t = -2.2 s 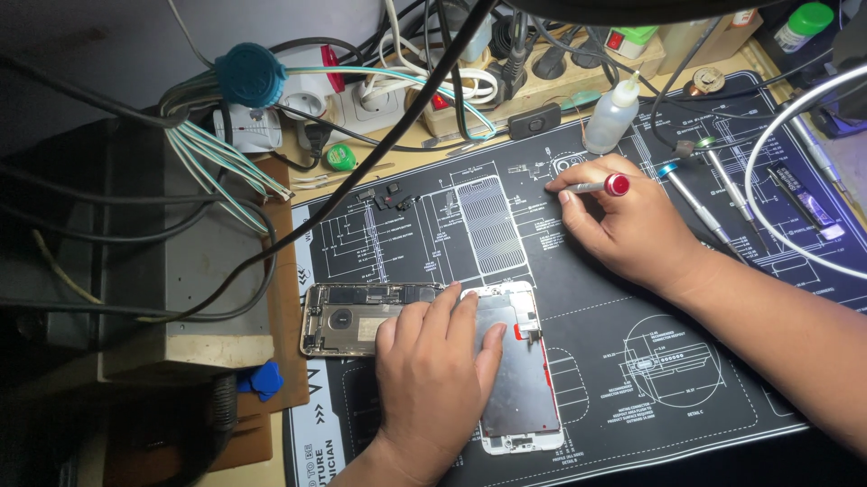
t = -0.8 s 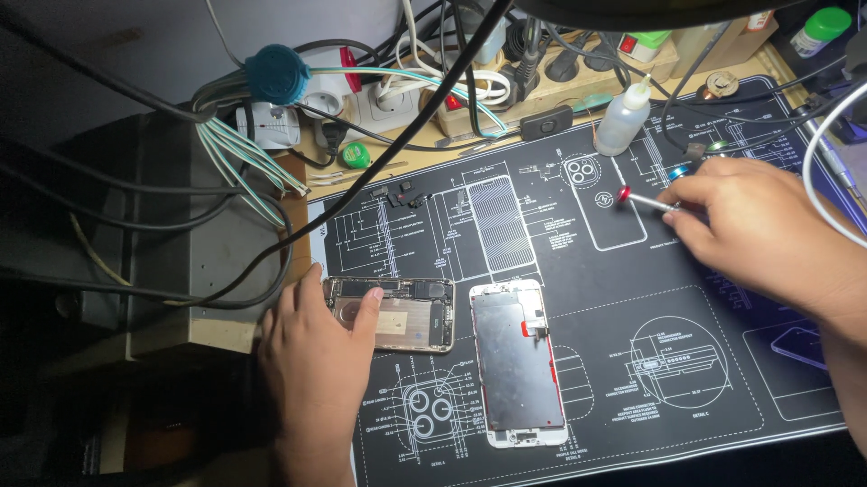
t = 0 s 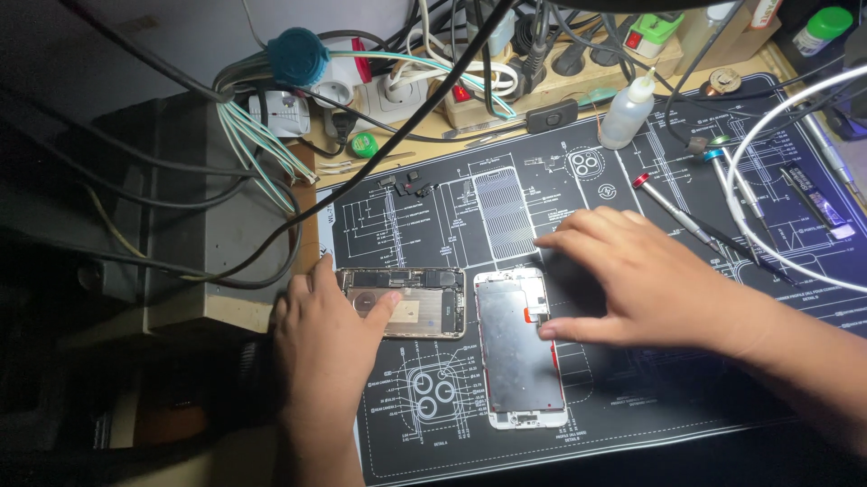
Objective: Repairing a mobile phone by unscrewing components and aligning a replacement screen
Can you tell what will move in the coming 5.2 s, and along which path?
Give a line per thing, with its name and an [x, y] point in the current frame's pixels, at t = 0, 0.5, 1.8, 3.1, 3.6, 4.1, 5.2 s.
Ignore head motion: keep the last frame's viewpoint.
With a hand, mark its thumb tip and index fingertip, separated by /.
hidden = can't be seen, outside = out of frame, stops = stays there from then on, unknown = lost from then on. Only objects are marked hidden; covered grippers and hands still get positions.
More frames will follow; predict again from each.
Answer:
white-framed phone screen: [520, 348] [519, 352] [587, 373] [569, 328] [569, 331] [571, 328] [575, 327]
small black camera flex cable: [413, 188] [413, 188] [413, 188] [422, 187] [444, 219] [515, 268] [542, 263]
left hand: [394, 297]/[326, 261] [413, 312]/[370, 304] [551, 320]/[538, 266] [411, 190]/[406, 191] [429, 219]/[433, 223] [515, 279]/[510, 291] [527, 279]/[525, 269]
right hand: [547, 338]/[536, 246] [508, 374]/[524, 270] [585, 371]/[570, 366] [592, 334]/[569, 321] [584, 338]/[578, 325] [563, 306]/[553, 310] [551, 271]/[539, 289]

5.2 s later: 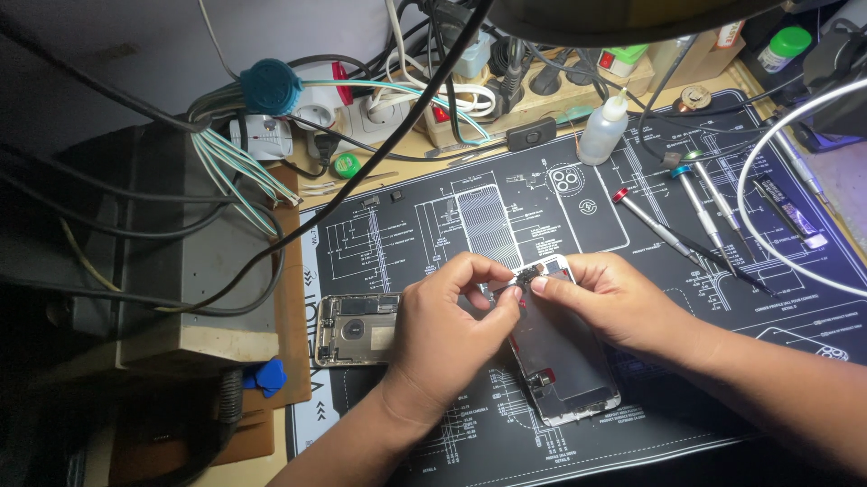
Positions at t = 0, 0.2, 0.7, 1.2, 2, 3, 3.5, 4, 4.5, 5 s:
small black camera flex cable: [526, 277] [526, 278] [526, 279] [526, 281] [526, 283] [535, 287] [541, 285] stops
left hand: [511, 294]/[508, 284] [509, 296]/[513, 290] [514, 294]/[513, 285] [510, 293]/[515, 283] [511, 293]/[517, 275] [513, 291]/[524, 278] [529, 289]/[529, 273] [534, 295]/[532, 278] stops
right hand: [534, 284]/[524, 303] [536, 282]/[530, 304] [535, 281]/[526, 298] [539, 282]/[527, 299] [535, 282]/[526, 303] [546, 288]/[557, 311] [547, 292]/[552, 302] stops

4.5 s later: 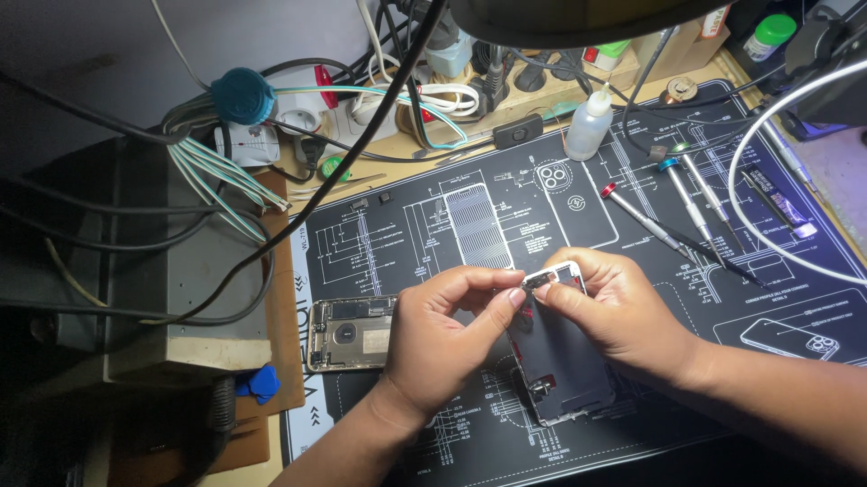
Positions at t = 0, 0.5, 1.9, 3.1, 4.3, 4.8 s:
white-framed phone screen: [559, 345] [554, 342] [563, 373] [562, 363] stops
small black camera flex cable: [531, 285] [531, 282] [518, 321] [524, 298] [535, 296] [533, 297]
left hand: [519, 296]/[521, 282] [518, 294]/[518, 284] [509, 316]/[512, 318] [511, 300]/[515, 293] [528, 307]/[525, 296] [526, 311]/[523, 300]
right hand: [538, 287]/[548, 303] [540, 289]/[548, 304] [522, 316]/[519, 336] [535, 310]/[525, 311] [538, 302]/[547, 314] [537, 306]/[532, 311]

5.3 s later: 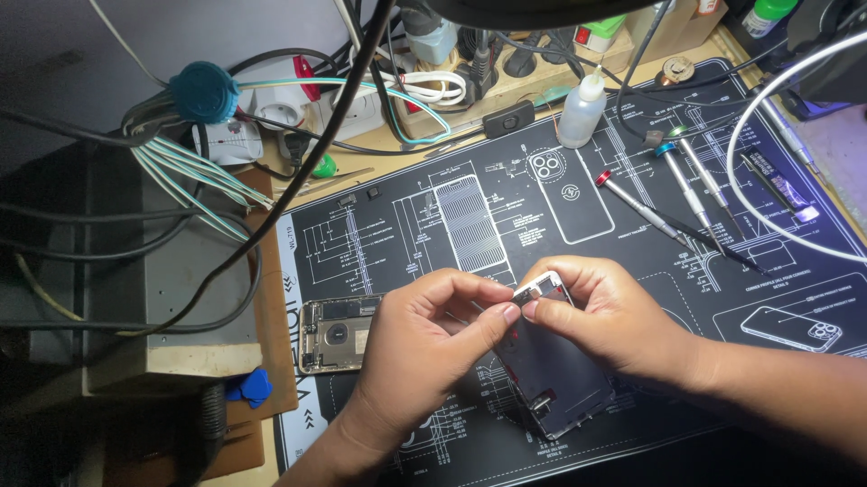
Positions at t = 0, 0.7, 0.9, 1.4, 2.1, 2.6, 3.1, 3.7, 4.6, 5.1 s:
red-capped precision screwdriver: [639, 208] [639, 208] [639, 208] [639, 208] [639, 208] [639, 208] [639, 208] [635, 204] [603, 280] [589, 283]
white-framed phone screen: [553, 357] [556, 357] [549, 357] [548, 362] [551, 363] [548, 365] [538, 359] [532, 348] stops
small black camera flex cable: [524, 296] [527, 292] [525, 293] [529, 298] [532, 299] [532, 302] [523, 297] [504, 279] stops
left hand: [516, 311]/[512, 300] [519, 308]/[518, 291] [513, 308]/[512, 290] [519, 317]/[519, 298] [524, 316]/[522, 298] [522, 320]/[520, 302] [505, 310]/[514, 298] [485, 287]/[498, 276] [500, 295]/[501, 273] [500, 292]/[500, 272]
right hand: [524, 303]/[522, 311] [529, 298]/[530, 306] [526, 301]/[521, 310] [531, 304]/[536, 317] [533, 309]/[534, 316] [532, 310]/[532, 319] [528, 306]/[509, 311] [626, 214]/[631, 184] [575, 295]/[656, 260] [563, 291]/[630, 283]

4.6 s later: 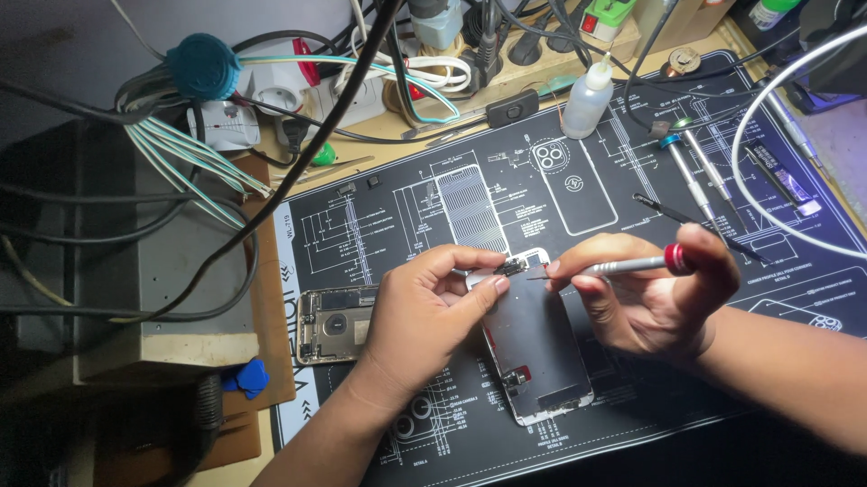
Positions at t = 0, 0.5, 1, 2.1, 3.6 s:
red-capped precision screwdriver: [616, 266] [603, 269] [604, 253] stops
right hand: [581, 284]/[670, 246] [570, 280]/[642, 271] [572, 275]/[636, 245] [580, 275]/[651, 243] [576, 280]/[649, 259]

